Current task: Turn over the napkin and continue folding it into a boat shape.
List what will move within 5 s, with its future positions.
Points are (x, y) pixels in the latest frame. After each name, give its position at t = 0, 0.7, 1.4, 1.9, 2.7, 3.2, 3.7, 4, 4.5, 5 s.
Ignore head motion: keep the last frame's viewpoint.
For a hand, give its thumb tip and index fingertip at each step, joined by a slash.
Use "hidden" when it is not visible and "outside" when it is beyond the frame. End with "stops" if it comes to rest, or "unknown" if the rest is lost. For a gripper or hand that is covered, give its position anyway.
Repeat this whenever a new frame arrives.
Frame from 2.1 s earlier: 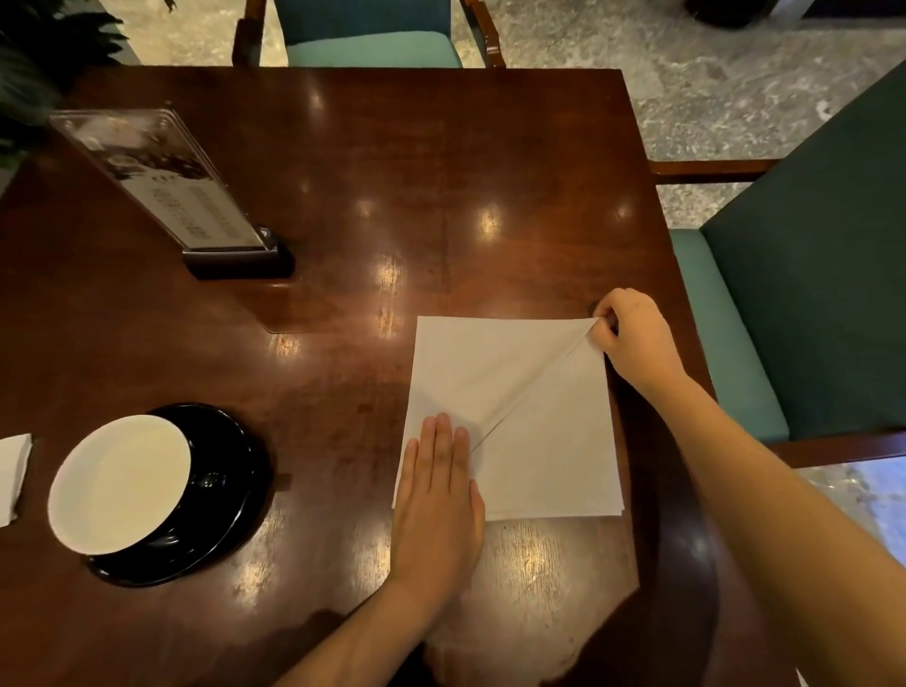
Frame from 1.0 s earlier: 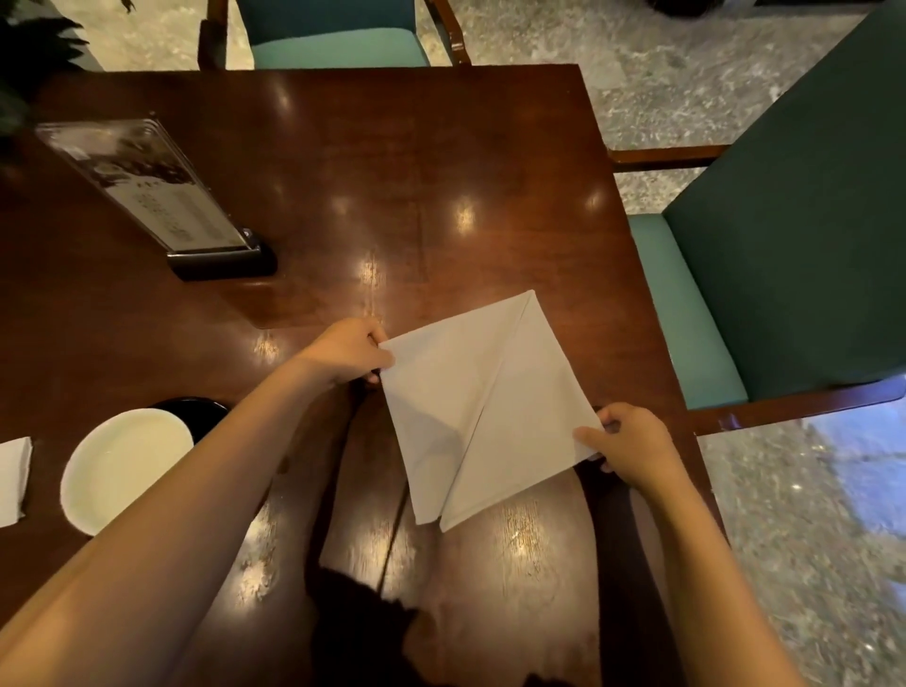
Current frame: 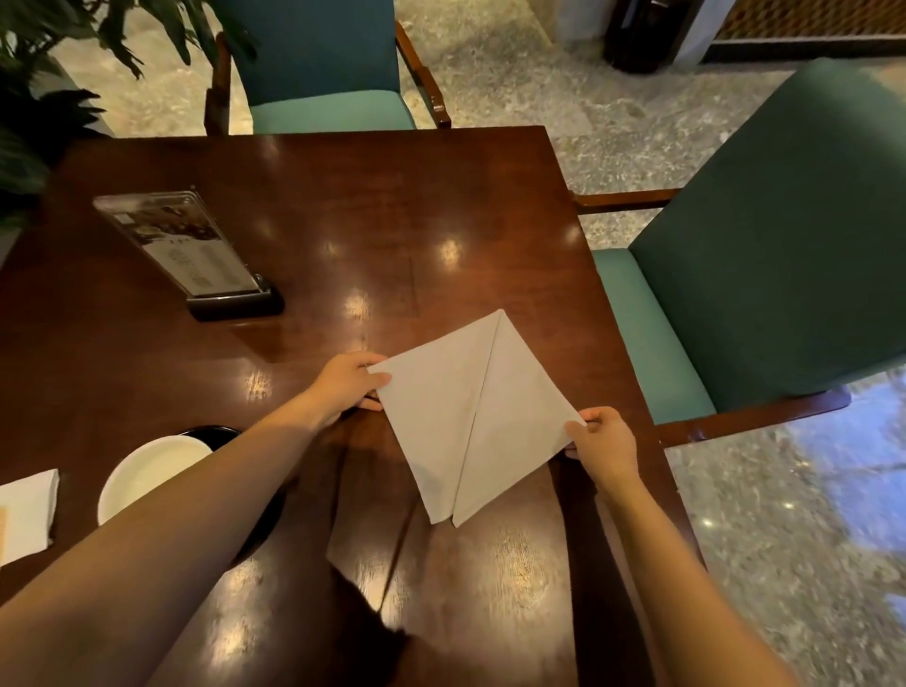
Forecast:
white cloth napkin: (476, 412) (461, 379) (454, 429) (453, 424) (452, 421) (452, 419) (453, 423) (456, 426) (454, 429) (439, 423)
left hand: (389, 372)/(394, 364) (354, 350)/(358, 322) (356, 386)/(354, 384) (418, 473)/(415, 444) (446, 486)/(445, 471) (447, 481)/(448, 473) (440, 473)/(445, 472) (451, 483)/(457, 483) (462, 506)/(450, 510) (418, 484)/(419, 465)
right hand: (570, 424)/(576, 420) (565, 371)/(568, 355) (547, 385)/(546, 392) (483, 443)/(482, 433) (462, 475)/(453, 473) (459, 476)/(459, 482) (485, 500)/(478, 473) (486, 501)/(479, 488) (514, 452)/(505, 424) (467, 449)/(470, 419)

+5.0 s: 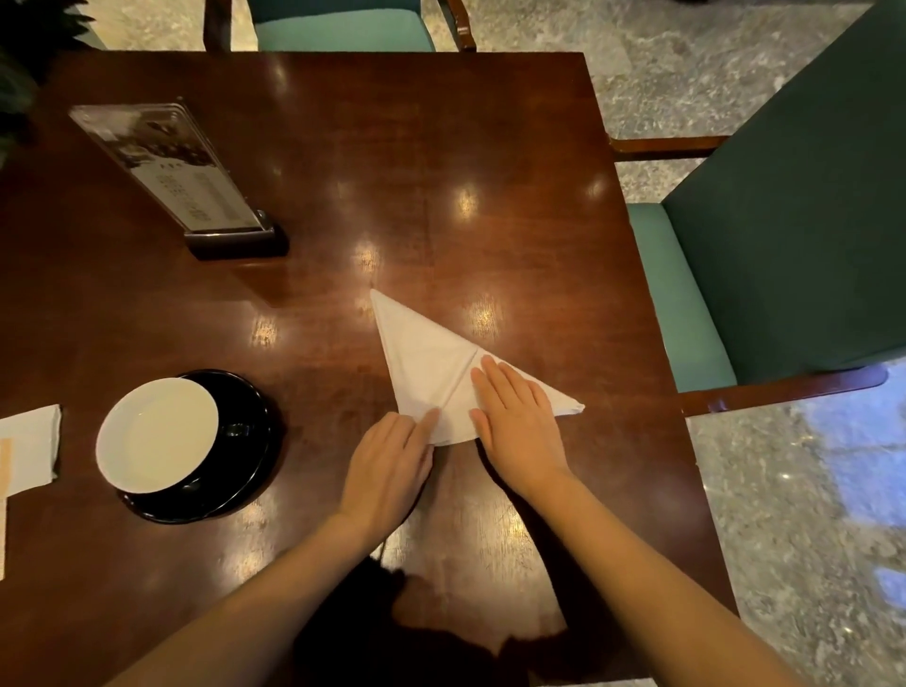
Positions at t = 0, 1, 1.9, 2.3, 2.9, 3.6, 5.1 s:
white cloth napkin: (450, 380) (437, 387) (441, 391) (434, 384) (433, 385) (401, 348) (410, 356)
left hand: (426, 440)/(428, 421) (393, 443)/(412, 418) (399, 443)/(411, 423) (378, 445)/(407, 421) (391, 446)/(401, 433) (382, 418)/(375, 415) (429, 412)/(393, 365)
right hand: (478, 408)/(482, 376) (493, 390)/(493, 344) (411, 299)/(415, 256) (498, 449)/(486, 404) (544, 442)/(522, 428) (371, 267)/(366, 269) (390, 343)/(373, 307)

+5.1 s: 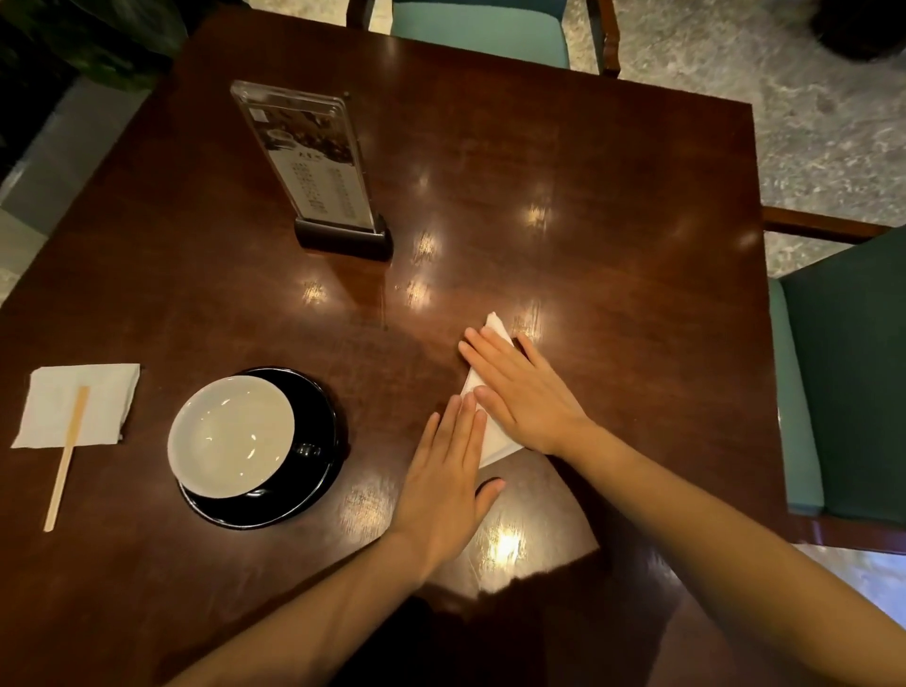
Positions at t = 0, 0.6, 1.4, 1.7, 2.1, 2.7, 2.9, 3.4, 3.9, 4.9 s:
white cloth napkin: (494, 404) (502, 403) (501, 382) (512, 384) (491, 419) (499, 425) (499, 432) (506, 454) (507, 457) (514, 434)
left hand: (502, 473)/(473, 409) (495, 493)/(468, 427) (518, 448)/(486, 410) (524, 419)/(499, 419) (462, 417)/(452, 384) (481, 435)/(457, 383) (493, 383)/(484, 373) (518, 409)/(503, 413) (523, 417)/(516, 407) (513, 478)/(516, 462)
right hand: (477, 385)/(467, 340) (508, 312)/(512, 271) (547, 426)/(507, 396) (537, 381)/(521, 374) (521, 389)/(516, 365) (534, 446)/(543, 401) (537, 448)/(540, 401) (506, 404)/(519, 399) (509, 402)/(510, 405) (549, 401)/(564, 408)

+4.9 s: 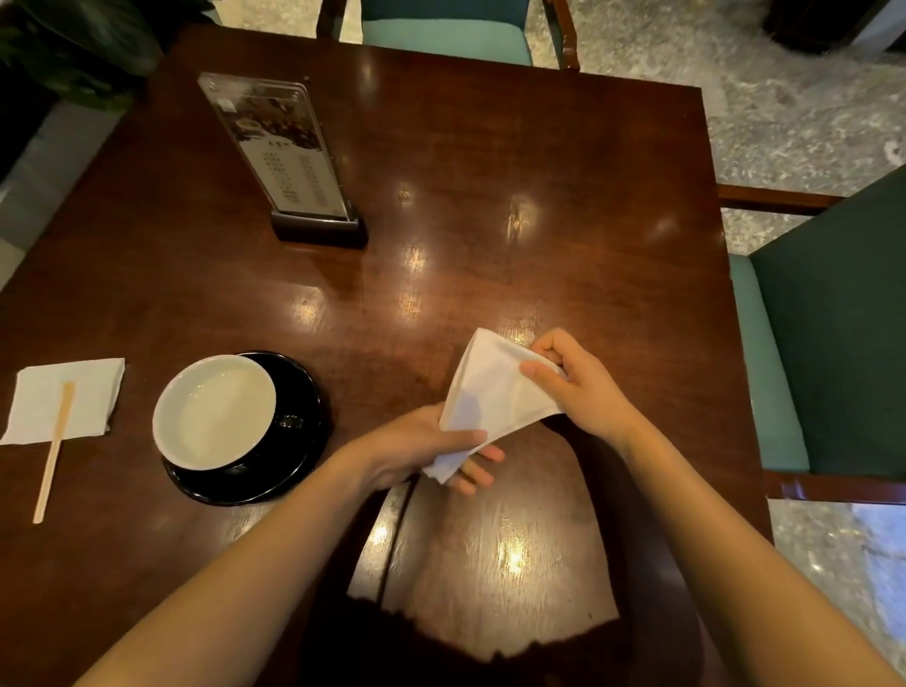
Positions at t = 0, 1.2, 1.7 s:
white cloth napkin: (490, 397) (382, 410) (397, 402)
left hand: (490, 436)/(494, 424) (369, 481)/(360, 469) (372, 486)/(360, 473)
right hand: (522, 364)/(535, 367) (405, 338)/(391, 324) (472, 361)/(463, 359)

